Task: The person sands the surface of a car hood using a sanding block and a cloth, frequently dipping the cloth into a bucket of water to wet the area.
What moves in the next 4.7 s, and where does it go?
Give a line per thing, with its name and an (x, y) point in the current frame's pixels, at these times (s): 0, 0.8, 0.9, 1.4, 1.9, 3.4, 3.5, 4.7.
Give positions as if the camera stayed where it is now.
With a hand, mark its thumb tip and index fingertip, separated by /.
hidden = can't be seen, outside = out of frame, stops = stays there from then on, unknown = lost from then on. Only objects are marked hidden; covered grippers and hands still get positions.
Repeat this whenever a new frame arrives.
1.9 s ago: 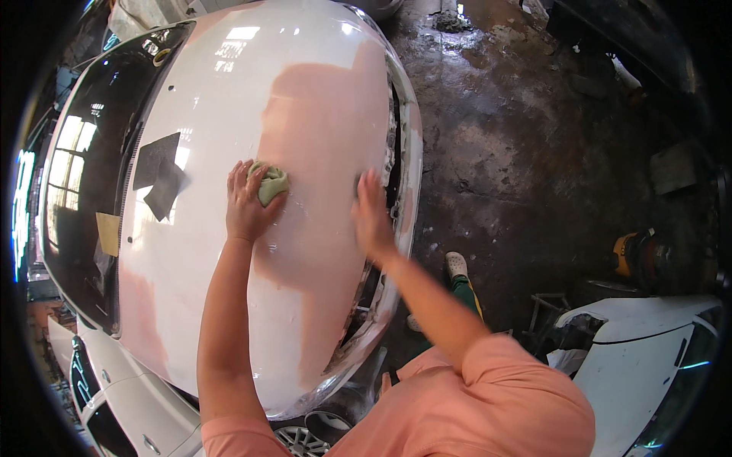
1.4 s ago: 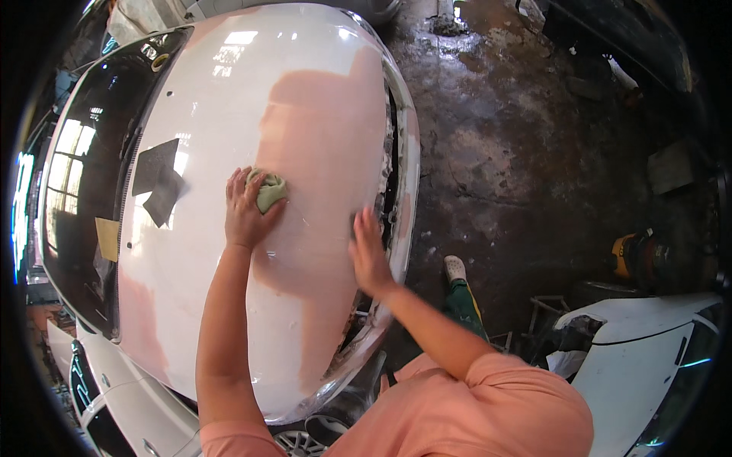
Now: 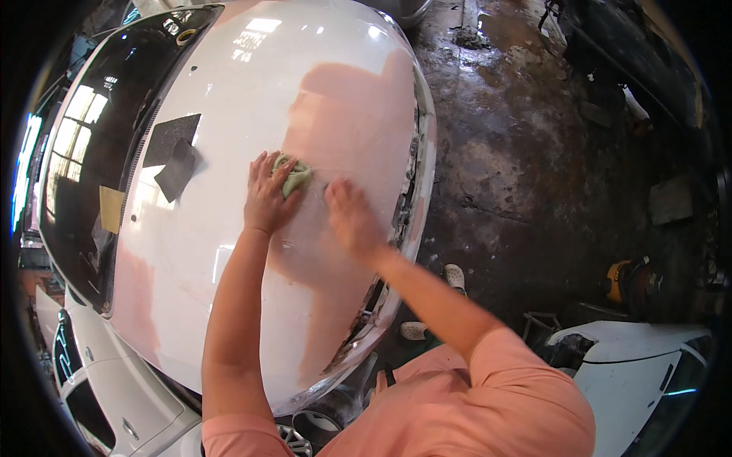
light green cloth: (294, 176) (300, 173) (307, 162) (316, 155) (304, 166) (298, 171) (297, 173) (314, 142)
black sanding block: (339, 202) (347, 214) (404, 146) (438, 132) (411, 166) (382, 237) (384, 233) (374, 151)
left hand: (301, 184)/(297, 158) (304, 182)/(300, 157) (311, 175)/(307, 149) (315, 171)/(311, 144) (306, 176)/(303, 149) (302, 181)/(297, 155) (301, 182)/(296, 156) (320, 148)/(312, 134)
right hand: (341, 199)/(342, 171) (350, 214)/(349, 187) (383, 171)/(390, 143) (412, 142)/(426, 121) (398, 174)/(414, 149) (377, 228)/(389, 199) (378, 226)/(390, 198) (361, 162)/(371, 136)

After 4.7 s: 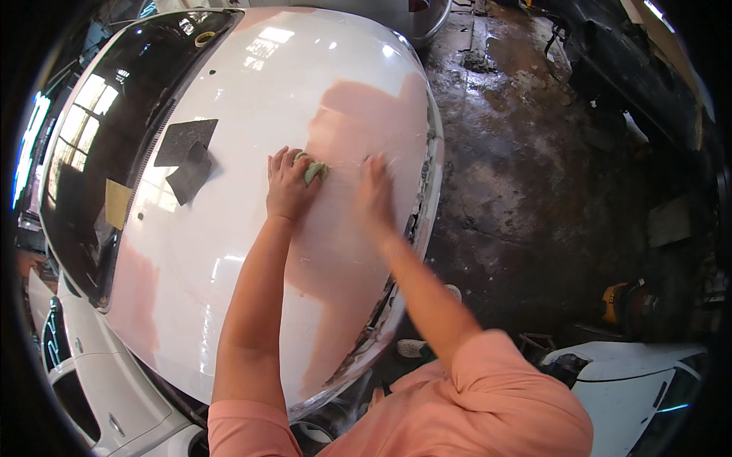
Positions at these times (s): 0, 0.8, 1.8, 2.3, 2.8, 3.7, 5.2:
light green cloth: (311, 170) (286, 170) (350, 128) (385, 109) stops
black sanding block: (369, 179) (328, 223) (332, 193) (344, 243) (356, 232) (356, 225) (362, 206)
left hand: (317, 176)/(309, 162) (289, 172)/(281, 156) (342, 207)/(327, 188) (352, 251)/(347, 225) (357, 236)/(359, 213) (355, 230)/(358, 204) (360, 214)/(360, 191)
right hand: (356, 189)/(366, 164) (333, 203)/(345, 167) (335, 131)/(336, 130) (373, 108)/(380, 97) (371, 108)/(381, 98) (366, 117)/(383, 94) (368, 115)/(381, 97)

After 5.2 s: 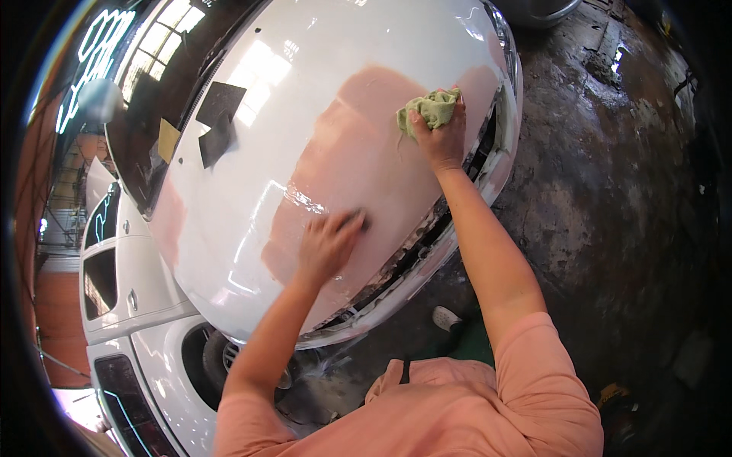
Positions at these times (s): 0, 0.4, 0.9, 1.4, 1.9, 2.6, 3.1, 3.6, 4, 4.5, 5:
light green cloth: (429, 111) (430, 111) (434, 109) (435, 109) (429, 112) (429, 111) (433, 113) (438, 113) (406, 123) (408, 105) (272, 161)
black sanding block: (355, 224) (344, 247) (346, 239) (343, 225) (340, 207) (378, 157) (379, 182) (395, 167) (324, 209) (326, 211) (367, 179)
left hand: (358, 226)/(362, 206) (347, 251)/(353, 231) (348, 241)/(354, 220) (343, 228)/(346, 209) (339, 210)/(340, 190) (374, 183)/(379, 158) (374, 200)/(381, 177) (395, 190)/(396, 167) (336, 206)/(317, 200) (335, 204)/(315, 202) (370, 179)/(350, 189)
right hand: (410, 113)/(435, 93) (409, 114)/(437, 93) (414, 112)/(440, 91) (416, 110)/(442, 90) (413, 113)/(440, 91) (413, 114)/(439, 93) (417, 113)/(446, 94) (420, 115)/(444, 94) (408, 147)/(393, 111) (413, 115)/(397, 98) (287, 173)/(275, 161)

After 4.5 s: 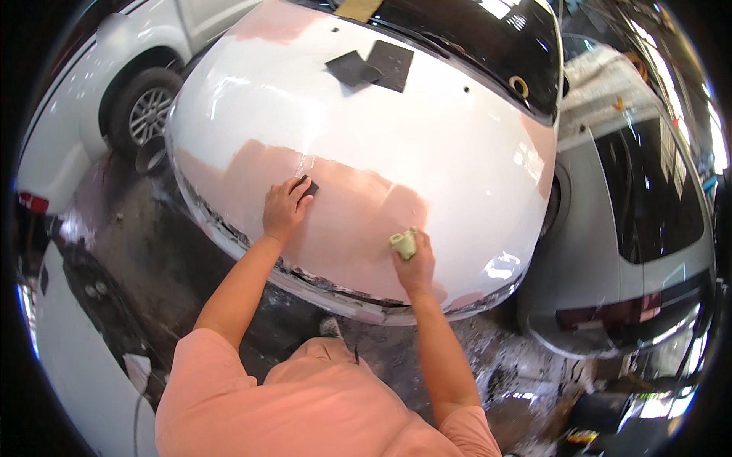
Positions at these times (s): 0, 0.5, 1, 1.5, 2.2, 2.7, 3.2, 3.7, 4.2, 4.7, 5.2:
light green cloth: (404, 242) (340, 143) (391, 146) (384, 147) (391, 145) (393, 143) (393, 141) (394, 140) (391, 140) (389, 142) (395, 143)
black sanding block: (305, 190) (337, 219) (339, 209) (320, 183) (316, 207) (338, 237) (323, 254) (314, 254) (300, 253) (274, 241) (255, 212)
left hand: (312, 196)/(311, 179) (338, 222)/(326, 207) (339, 209)/(326, 197) (322, 188)/(311, 179) (318, 214)/(305, 206) (333, 232)/(318, 226) (318, 247)/(304, 246) (314, 250)/(300, 249) (300, 250)/(286, 250) (281, 240)/(267, 239) (268, 217)/(254, 213)
right hand: (396, 247)/(409, 232) (330, 158)/(340, 144) (384, 160)/(389, 132) (378, 160)/(383, 132) (385, 160)/(391, 132) stops

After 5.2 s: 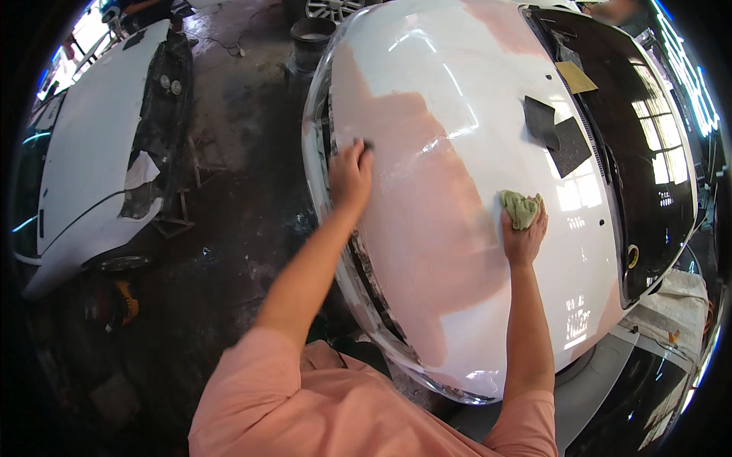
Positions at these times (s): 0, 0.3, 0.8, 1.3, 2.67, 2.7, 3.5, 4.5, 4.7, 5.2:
black sanding block: (364, 151) (407, 241) (426, 247) (408, 224) (385, 240) (382, 224) (374, 237) (343, 158) (369, 204) (401, 218)
left hand: (371, 165)/(362, 151) (409, 240)/(409, 219) (421, 240)/(423, 221) (405, 222)/(404, 203) (387, 235)/(379, 220) (384, 222)/(375, 208) (380, 230)/(366, 220) (356, 167)/(345, 156) (374, 215)/(365, 201) (399, 225)/(392, 208)

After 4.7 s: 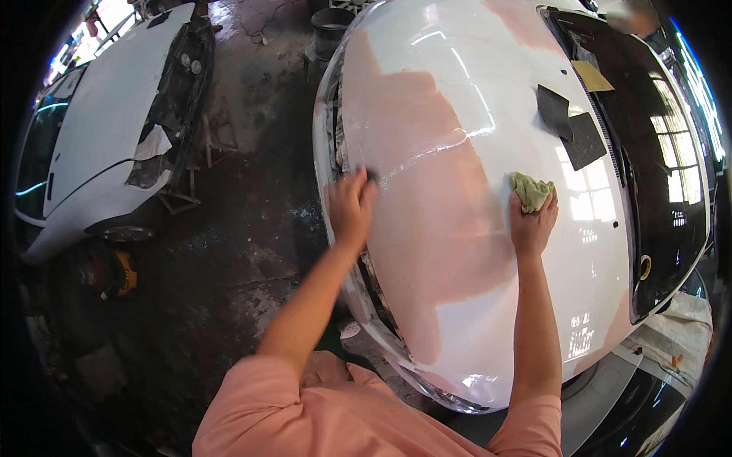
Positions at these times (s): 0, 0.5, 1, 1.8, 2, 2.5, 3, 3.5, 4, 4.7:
light green cloth: (531, 192) (531, 194) (525, 192) (517, 184) (524, 192) (526, 190) (524, 187) (527, 188) (525, 186) (488, 173)
black sanding block: (367, 179) (400, 196) (414, 202) (394, 126) (421, 223) (386, 194) (351, 153) (347, 153) (337, 130) (253, 256)
left hand: (371, 191)/(363, 176) (397, 203)/(391, 185) (412, 199)/(409, 179) (403, 147)/(396, 128) (416, 222)/(416, 201) (386, 198)/(379, 179) (357, 160)/(347, 147) (356, 160)/(345, 149) (349, 137)/(336, 129) (256, 255)/(250, 240)
right hand: (514, 195)/(543, 183) (514, 196)/(542, 183) (512, 194)/(539, 182) (506, 189)/(534, 176) (511, 195)/(539, 182) (513, 192)/(542, 180) (510, 190)/(539, 177) (511, 192)/(540, 179) (511, 191)/(540, 178) (477, 172)/(497, 159)

